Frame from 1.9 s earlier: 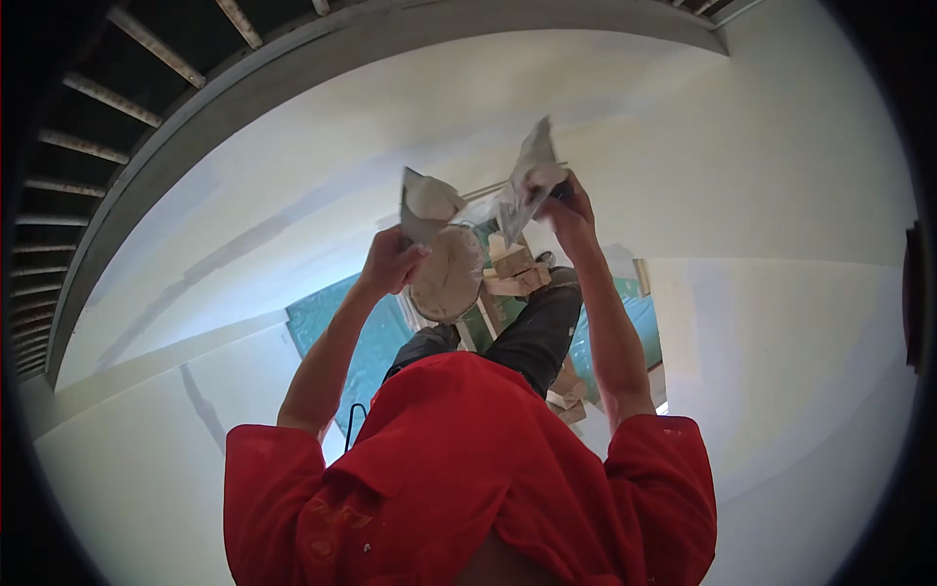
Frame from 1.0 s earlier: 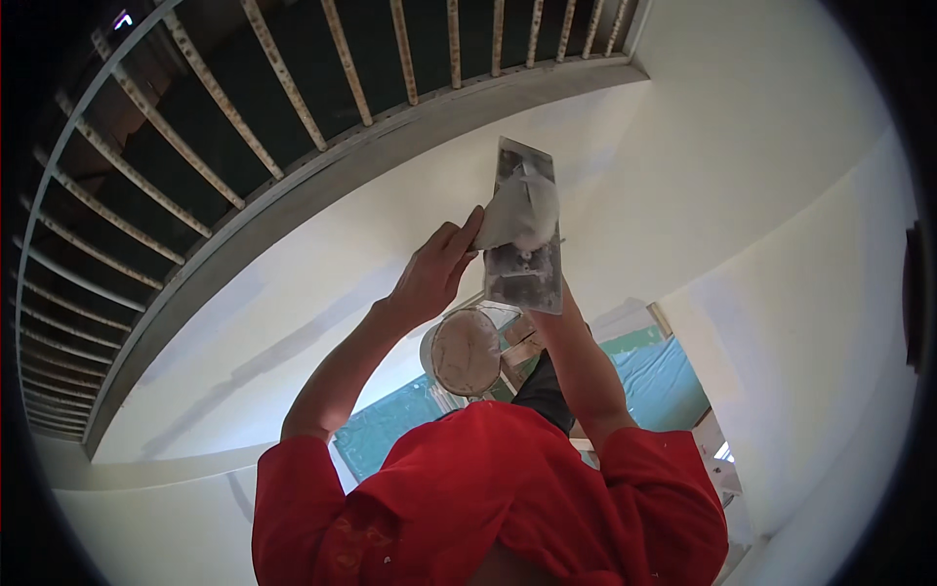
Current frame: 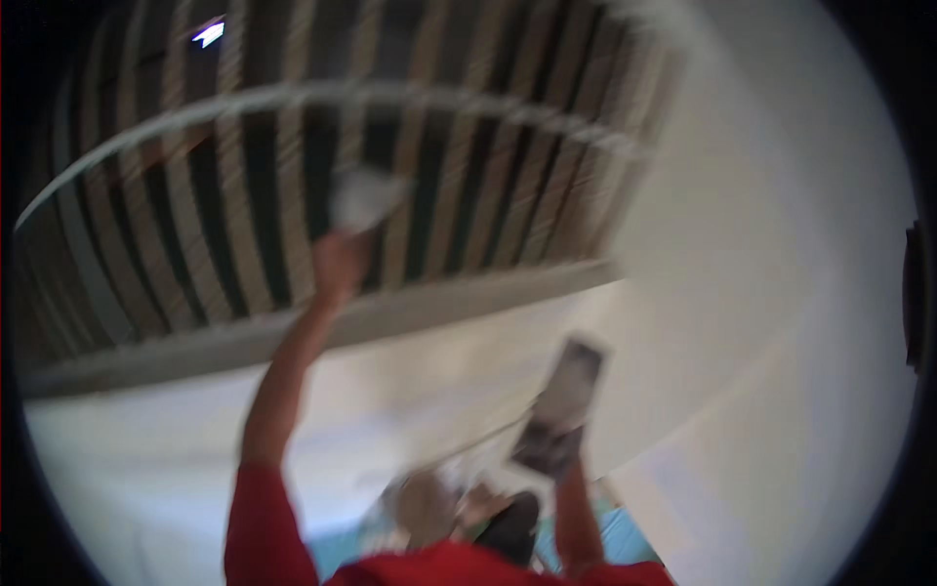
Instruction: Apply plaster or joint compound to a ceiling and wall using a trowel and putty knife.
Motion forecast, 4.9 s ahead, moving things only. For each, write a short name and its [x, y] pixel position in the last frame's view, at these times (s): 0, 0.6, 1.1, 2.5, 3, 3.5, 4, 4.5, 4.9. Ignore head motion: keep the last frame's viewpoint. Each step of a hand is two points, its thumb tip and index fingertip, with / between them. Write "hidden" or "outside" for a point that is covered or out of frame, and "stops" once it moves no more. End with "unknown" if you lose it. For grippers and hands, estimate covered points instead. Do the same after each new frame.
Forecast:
rectangular plastering trowel with blue handle: [561, 406] [699, 433] hidden hidden hidden hidden hidden hidden hidden
wide metal putty knife: [365, 201] [404, 144] [422, 136] stops
left hand: [368, 249]/[363, 260] [372, 174]/[370, 167] [389, 158]/[389, 161] [382, 168]/[386, 163] [385, 172]/[385, 165] [385, 167]/[387, 162] [383, 168]/[386, 163] [384, 172]/[387, 166] [388, 160]/[390, 164]
right hand: [582, 385]/[560, 387] [708, 472]/[713, 441] unknown

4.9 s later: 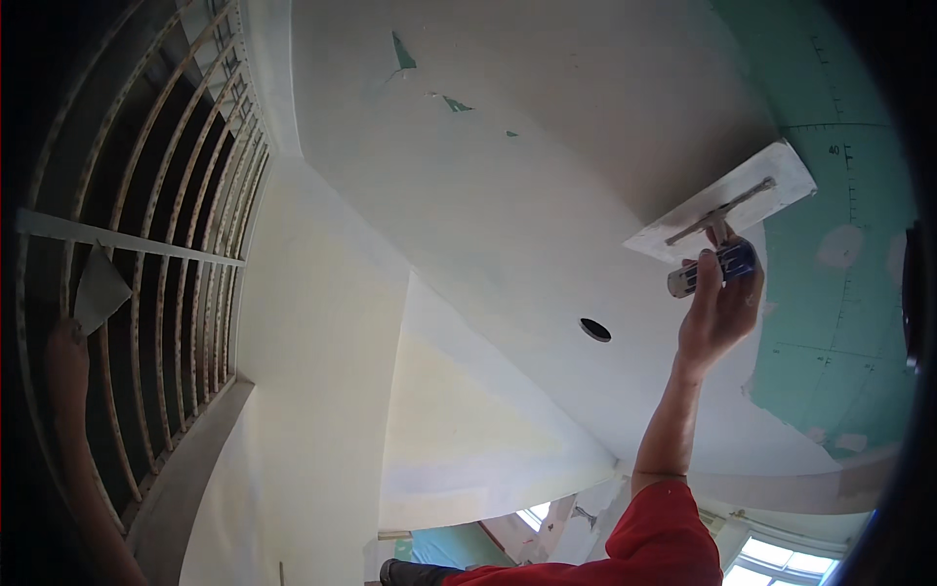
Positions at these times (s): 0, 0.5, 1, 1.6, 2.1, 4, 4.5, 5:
rectangular plastering trowel with blue handle: [720, 209] [527, 261] [527, 222] [490, 244] [494, 175] outside outside [309, 496]
left hand: [73, 324]/[71, 331] [66, 341]/[66, 332] stops
right hand: [706, 264]/[728, 242] [558, 258]/[539, 254] [553, 217]/[534, 218] [534, 229]/[507, 238] [530, 161]/[510, 170] outside outside [338, 498]/[321, 487]

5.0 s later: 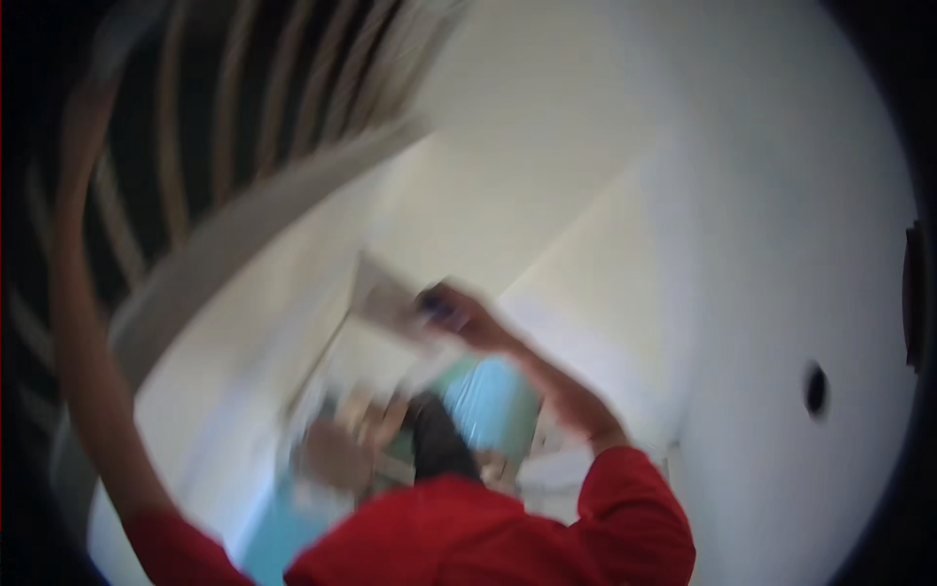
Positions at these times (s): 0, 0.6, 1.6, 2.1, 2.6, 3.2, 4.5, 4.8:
wide metal putty knife: [124, 35] outside [221, 2] [210, 5] [199, 17] outside outside outside
left hand: [113, 83]/[108, 73] [189, 39]/[191, 45] unknown

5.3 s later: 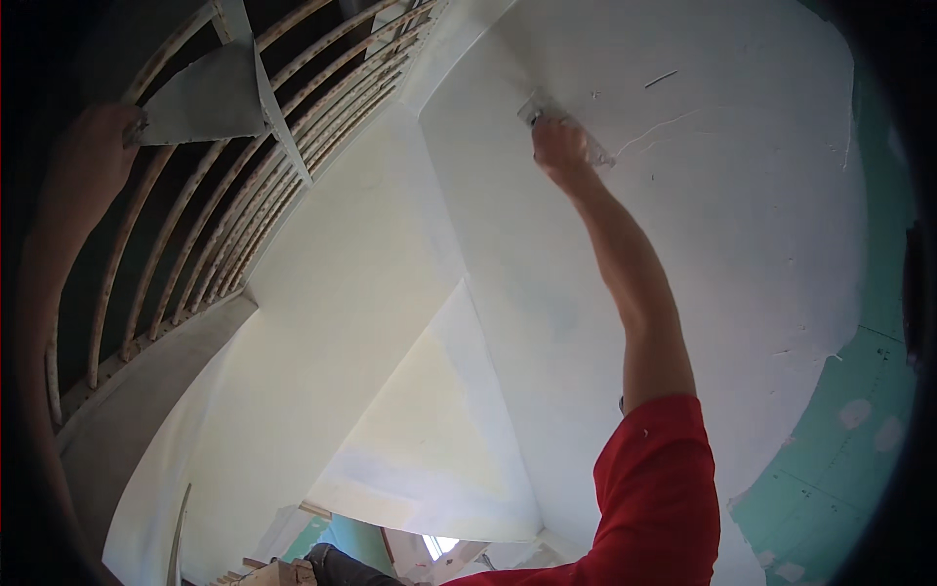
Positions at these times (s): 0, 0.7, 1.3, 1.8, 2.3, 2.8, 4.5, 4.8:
rectangular plastering trowel with blue handle: [562, 129] [831, 78] [581, 59] [538, 161] [838, 132] [599, 118] [506, 244] [719, 237]
wide metal putty knife: [204, 101] [223, 107] [202, 108] [207, 108] [225, 105] [203, 105] [179, 102] [140, 117]
left hand: [119, 139]/[126, 124] [140, 143]/[143, 141] [118, 152]/[123, 139] [117, 148]/[123, 136] [141, 141]/[145, 137] [122, 144]/[128, 131] [111, 143]/[117, 125] [134, 135]/[124, 136]
right hand: [546, 132]/[546, 127] [841, 73]/[850, 80] [571, 56]/[574, 51] [548, 164]/[550, 155] [850, 137]/[859, 134] [598, 119]/[599, 110] [523, 251]/[533, 239] [725, 289]/[748, 273]

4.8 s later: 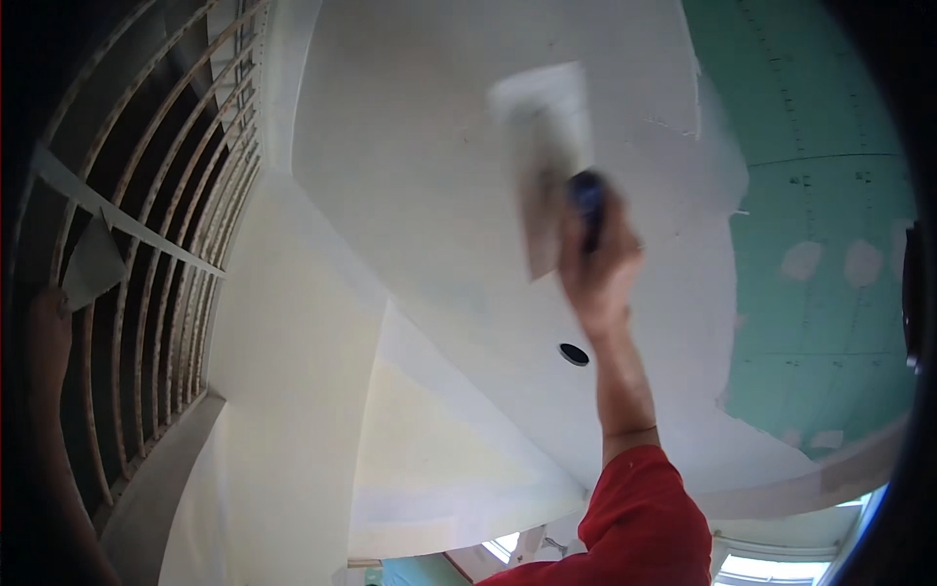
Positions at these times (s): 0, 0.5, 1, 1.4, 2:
rectangular plastering trowel with blue handle: [545, 164] [583, 107] [411, 184] [331, 413] [267, 423]
wide metal putty knife: [92, 265] [118, 235] [95, 253] [73, 274] [280, 509]
left hand: [93, 281]/[86, 283] [82, 267]/[77, 265] unknown
right hand: [578, 209]/[596, 182] [593, 122]/[611, 103] [407, 190]/[408, 184] [346, 400]/[339, 387] [273, 429]/[259, 418]

